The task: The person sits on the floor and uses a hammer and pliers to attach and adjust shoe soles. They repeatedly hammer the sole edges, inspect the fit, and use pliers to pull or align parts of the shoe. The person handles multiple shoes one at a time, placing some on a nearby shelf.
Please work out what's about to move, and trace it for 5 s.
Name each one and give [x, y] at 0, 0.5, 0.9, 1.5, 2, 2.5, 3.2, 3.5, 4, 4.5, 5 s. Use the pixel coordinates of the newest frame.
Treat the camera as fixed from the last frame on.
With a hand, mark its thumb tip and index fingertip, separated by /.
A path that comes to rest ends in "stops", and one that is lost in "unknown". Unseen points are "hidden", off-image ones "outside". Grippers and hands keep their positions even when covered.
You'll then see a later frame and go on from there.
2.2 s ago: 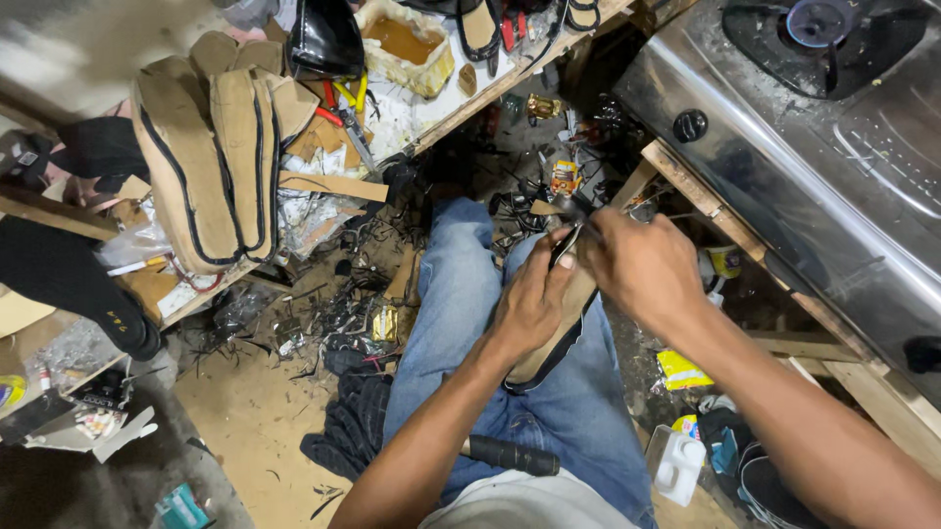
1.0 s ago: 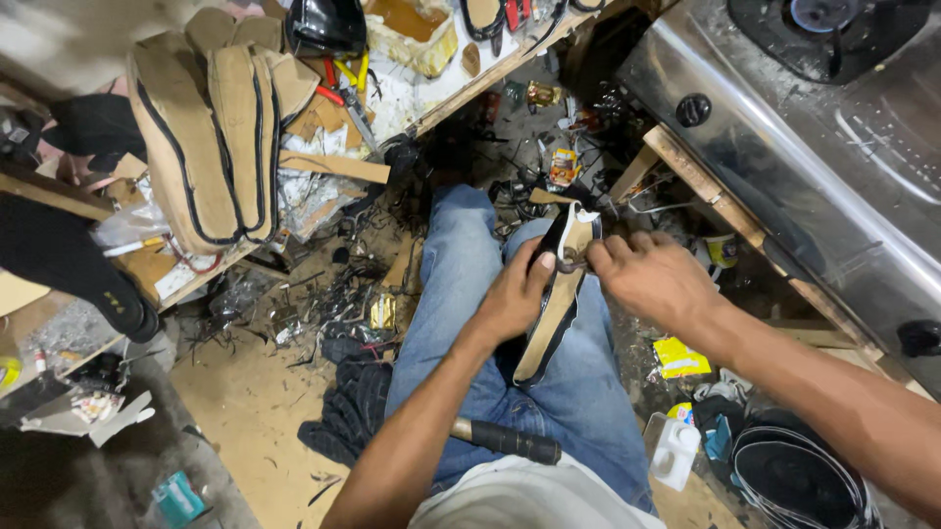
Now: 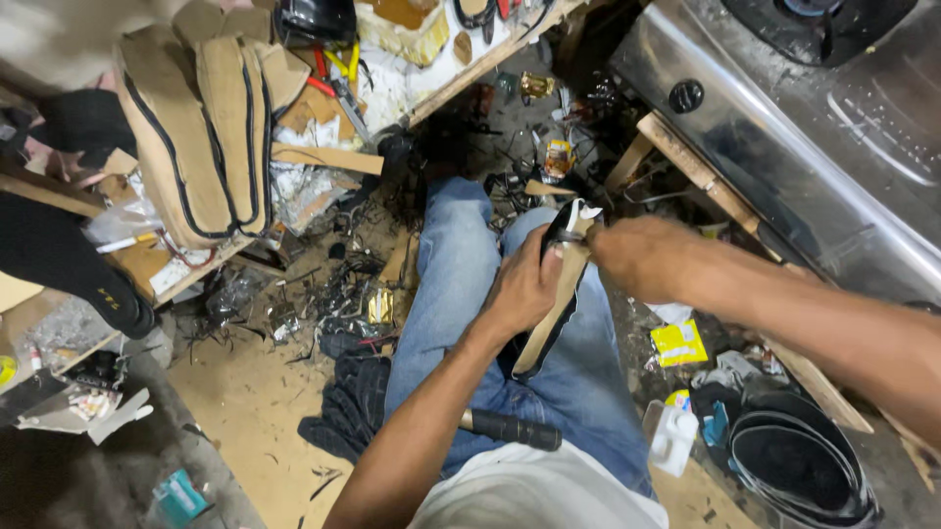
black shoe with tan insole on a last: [557, 294] [544, 290] [538, 296] [545, 302] [556, 308] [565, 311] [538, 312] [523, 285] [513, 292] [433, 285] [464, 309]
dark metal pincer pliers: [576, 237] [568, 241] [563, 246] [577, 245] [589, 240] [603, 244] [585, 290] [581, 259] [585, 276] [538, 313] [501, 320]
left hand: [554, 249]/[548, 227] [537, 239]/[547, 233] [533, 235]/[551, 233] [543, 237]/[559, 237] [556, 250]/[560, 237] [567, 250]/[562, 241] [535, 241]/[536, 234] [507, 239]/[505, 220] [532, 299]/[504, 247] [448, 306]/[426, 241] [463, 335]/[452, 276]
right hand: [618, 267]/[612, 255] [611, 251]/[595, 228] [593, 269]/[592, 261] [605, 272]/[605, 263] [621, 276]/[618, 262] [634, 280]/[634, 272] [600, 314]/[597, 307] [537, 270]/[555, 268] [545, 281]/[534, 280] [514, 337]/[504, 313] [531, 354]/[531, 330]

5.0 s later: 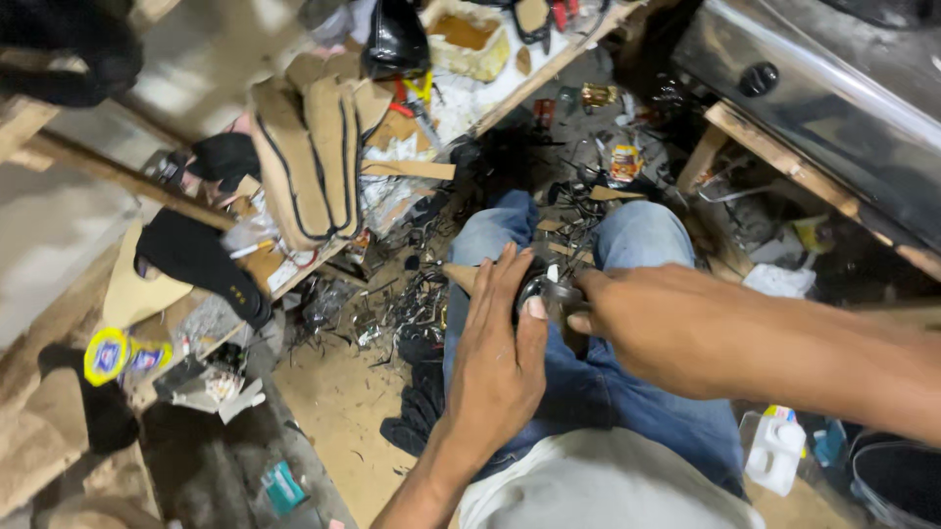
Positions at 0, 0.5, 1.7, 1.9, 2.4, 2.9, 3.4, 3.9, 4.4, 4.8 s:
black shoe with tan insole on a last: [532, 282] [482, 274] [444, 271] [452, 270] [446, 284] [442, 303] [434, 318] [446, 315] [453, 326] [471, 268]
dark metal pincer pliers: [568, 297] [514, 279] [476, 274] [491, 281] [481, 299] [479, 337] [456, 355] [464, 362] [478, 382] [487, 322]
left hand: [531, 305]/[520, 253] [476, 276]/[489, 254] [445, 265]/[447, 240] [447, 273]/[441, 234] [445, 293]/[444, 262] [443, 322]/[436, 294] [424, 348]/[416, 324] [415, 363]/[409, 337] [437, 384]/[421, 349] [454, 310]/[444, 287]
right hand: [598, 327]/[599, 308] [551, 298]/[542, 275] [511, 282]/[496, 262] [497, 302]/[507, 296] [497, 316]/[495, 304] [487, 347]/[480, 331] [473, 367]/[471, 356] [460, 378]/[461, 373] [474, 401]/[495, 412] [476, 330]/[475, 339]

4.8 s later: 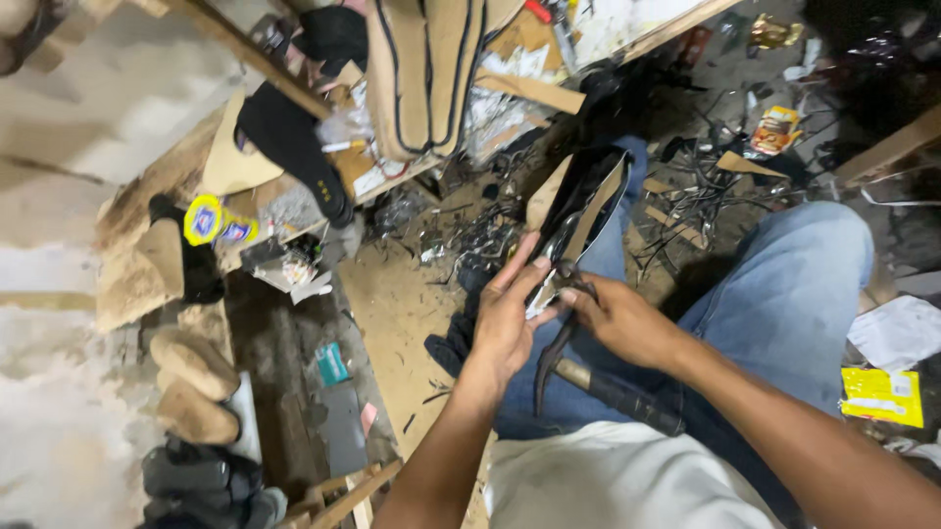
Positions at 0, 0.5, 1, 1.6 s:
black shoe with tan insole on a last: [573, 223] [569, 207] [574, 209] [693, 244]
dark metal pincer pliers: [573, 285] [573, 359] [573, 435] [573, 435]
hammer with black-wrapped handle: [600, 386] [600, 386] [594, 388] [852, 307]
left hand: [544, 266]/[536, 235] [540, 251]/[529, 217] [567, 124]/[543, 104] [687, 123]/[721, 157]
right hand: [561, 293]/[556, 301] [637, 345]/[642, 299] [590, 412]/[602, 386] [827, 331]/[795, 340]

